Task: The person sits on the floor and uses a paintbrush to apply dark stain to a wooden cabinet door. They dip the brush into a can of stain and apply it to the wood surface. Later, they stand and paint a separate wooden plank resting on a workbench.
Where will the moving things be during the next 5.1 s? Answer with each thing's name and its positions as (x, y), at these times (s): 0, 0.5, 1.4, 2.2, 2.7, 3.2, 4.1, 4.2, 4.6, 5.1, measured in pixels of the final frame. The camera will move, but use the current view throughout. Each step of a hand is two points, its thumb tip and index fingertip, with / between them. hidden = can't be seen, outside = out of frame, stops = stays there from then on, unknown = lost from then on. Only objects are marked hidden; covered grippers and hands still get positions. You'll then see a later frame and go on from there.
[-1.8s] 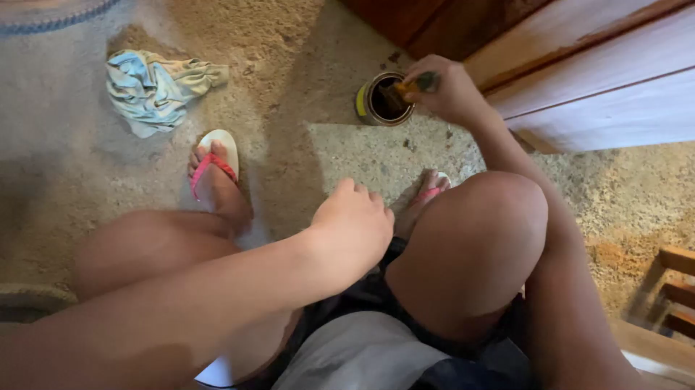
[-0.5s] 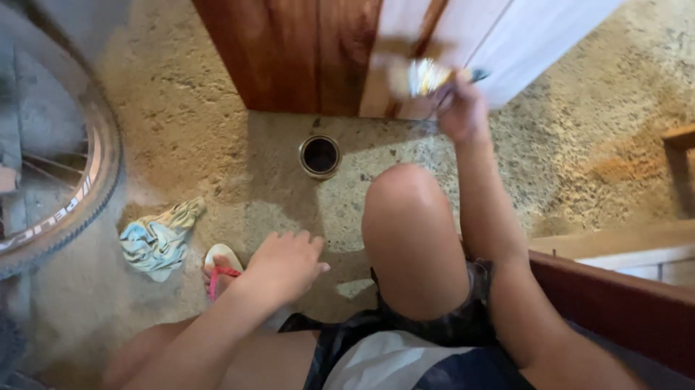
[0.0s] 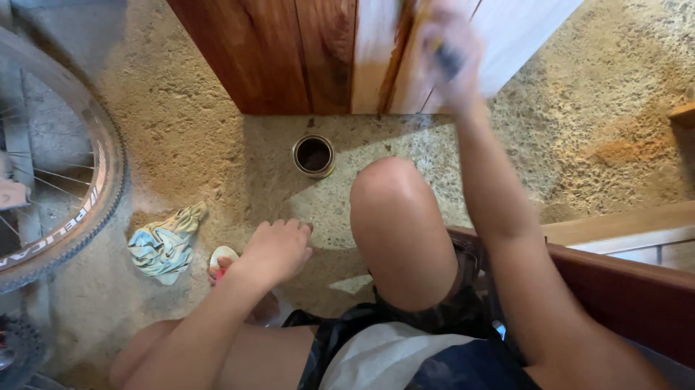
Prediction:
yellow and black handled paintbrush: (434, 43) (412, 42) (445, 21) (397, 90) (354, 118) (313, 141) (326, 121) (328, 120) (382, 85) (368, 135)
left hand: (308, 249)/(303, 236) (316, 253)/(307, 237) (319, 256)/(308, 241) (322, 260)/(311, 244) (314, 263)/(319, 253) (335, 279)/(331, 264) (324, 273)/(334, 260) (325, 270)/(334, 257) (325, 268)/(327, 259) (315, 262)/(319, 262)
right hand: (431, 33)/(422, 43) (421, 34)/(421, 17) (435, 20)/(437, 8) (403, 81)/(386, 76) (355, 116)/(348, 109) (312, 144)/(311, 138) (322, 123)/(348, 111) (324, 123)/(348, 110) (374, 87)/(382, 81) (368, 135)/(362, 133)

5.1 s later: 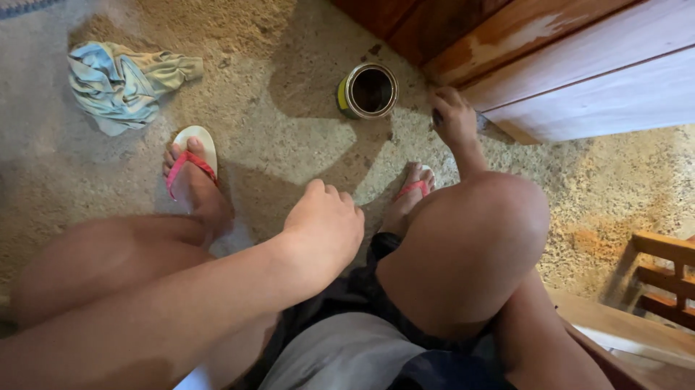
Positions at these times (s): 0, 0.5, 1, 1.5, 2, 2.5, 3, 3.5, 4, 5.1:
yellow and black handled paintbrush: (435, 106) (446, 110) (464, 108) (492, 109) (547, 77) (618, 80) (603, 57) (476, 87) (420, 73) (427, 71)
left hand: (345, 223)/(342, 221) (345, 224)/(343, 222) (345, 223)/(343, 221) (343, 223)/(343, 216) (337, 226)/(342, 215) (327, 232)/(337, 214) (336, 234)/(342, 220) (339, 240)/(344, 223) (345, 242)/(347, 227) (352, 239)/(356, 224)
right hand: (435, 106)/(432, 101) (443, 109)/(443, 105) (463, 107)/(459, 101) (484, 97)/(482, 93) (534, 70)/(532, 71) (610, 64)/(610, 56) (598, 57)/(617, 57) (482, 87)/(484, 77) (415, 71)/(420, 65) (422, 64)/(445, 73)

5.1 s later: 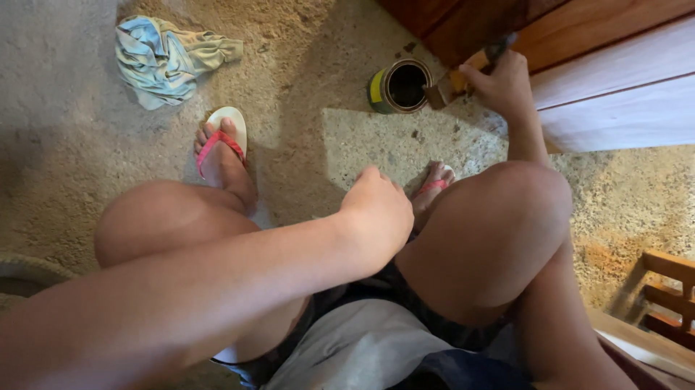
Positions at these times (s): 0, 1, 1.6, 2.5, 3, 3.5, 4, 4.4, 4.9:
yellow and black handled paintbrush: (469, 71) (660, 136) (649, 139) (634, 143) (632, 138) (561, 141) (549, 144) (539, 147) (492, 68)
left hand: (391, 226)/(393, 213) (358, 202)/(358, 178) (355, 202)/(362, 175) (355, 211)/(360, 182) (350, 212)/(350, 186) (345, 211)/(346, 185) (344, 207)/(351, 177) (343, 206)/(341, 183) (365, 134)/(358, 138)
right hand: (465, 64)/(487, 74) (658, 122)/(679, 125) (673, 111)/(687, 112) (642, 112)/(683, 128) (631, 133)/(628, 138) (557, 141)/(568, 143) (662, 128)/(669, 144) (544, 148)/(547, 149) (485, 67)/(490, 64)

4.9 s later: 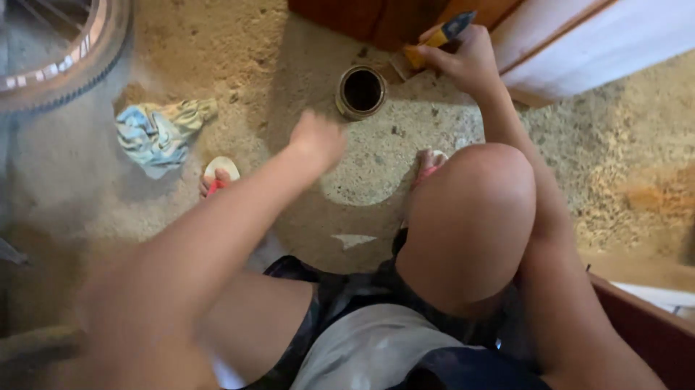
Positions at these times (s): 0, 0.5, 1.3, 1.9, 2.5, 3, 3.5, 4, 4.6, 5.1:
yellow and black handled paintbrush: (426, 47) (374, 87) (400, 76) (478, 110) (471, 128) (491, 127) (494, 124) (504, 104) (509, 97) (534, 89)
left hand: (334, 142)/(331, 147) (334, 135)/(354, 105) (339, 128)/(355, 106) (336, 135)/(348, 107) (502, 193)/(470, 202) outside outside (521, 307)/(515, 330) (503, 302)/(496, 295) (509, 297)/(498, 290)
right hand: (419, 48)/(424, 43) (370, 97)/(366, 87) (396, 72)/(410, 75) (487, 106)/(484, 110) (485, 129)/(480, 130) (504, 134)/(502, 137) (492, 111)/(501, 119) (504, 101)/(506, 101) (504, 95)/(506, 93) (532, 88)/(531, 90)

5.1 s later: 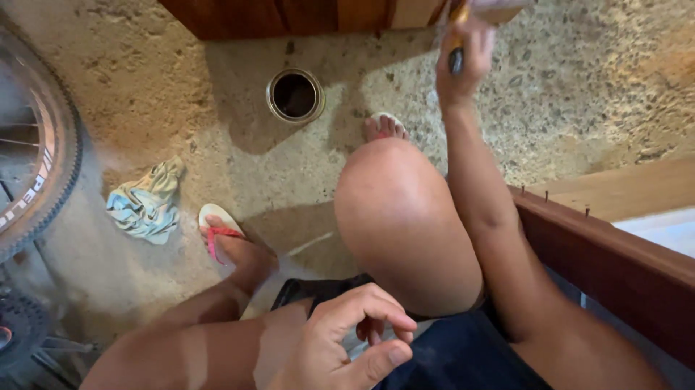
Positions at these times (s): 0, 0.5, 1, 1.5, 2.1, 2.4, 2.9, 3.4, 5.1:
yellow and black handled paintbrush: (457, 27) (452, 46) (479, 45) (482, 11) outside outside (397, 16) (286, 86) hidden
left hand: (406, 347)/(409, 329) (394, 330)/(399, 314) (383, 319)/(391, 303) (383, 307)/(389, 296) (384, 326)/(391, 312) (379, 325)/(385, 311) (265, 174)/(257, 159) (283, 154)/(270, 112) (282, 178)/(282, 125)
right hand: (454, 28)/(456, 29) (451, 42)/(451, 42) (475, 41)/(486, 37) (475, 12)/(490, 9) outside outside (392, 15)/(396, 6) (287, 94)/(282, 87) unknown

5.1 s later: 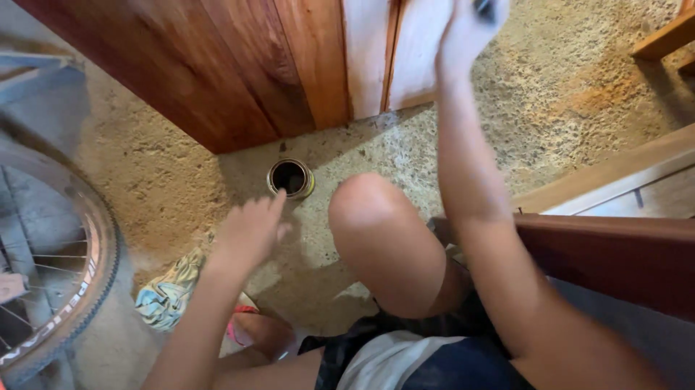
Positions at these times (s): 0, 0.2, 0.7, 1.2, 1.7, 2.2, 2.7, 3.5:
yellow and black handled paintbrush: hidden (427, 50) outside (464, 15) (453, 31) (412, 100) (311, 132) (287, 162)
left hand: (287, 231)/(282, 192) (304, 287)/(293, 244) (308, 299)/(295, 254) (300, 300)/(287, 255) (300, 301)/(287, 257) (291, 302)/(281, 264) (270, 227)/(269, 202) (289, 221)/(288, 194)

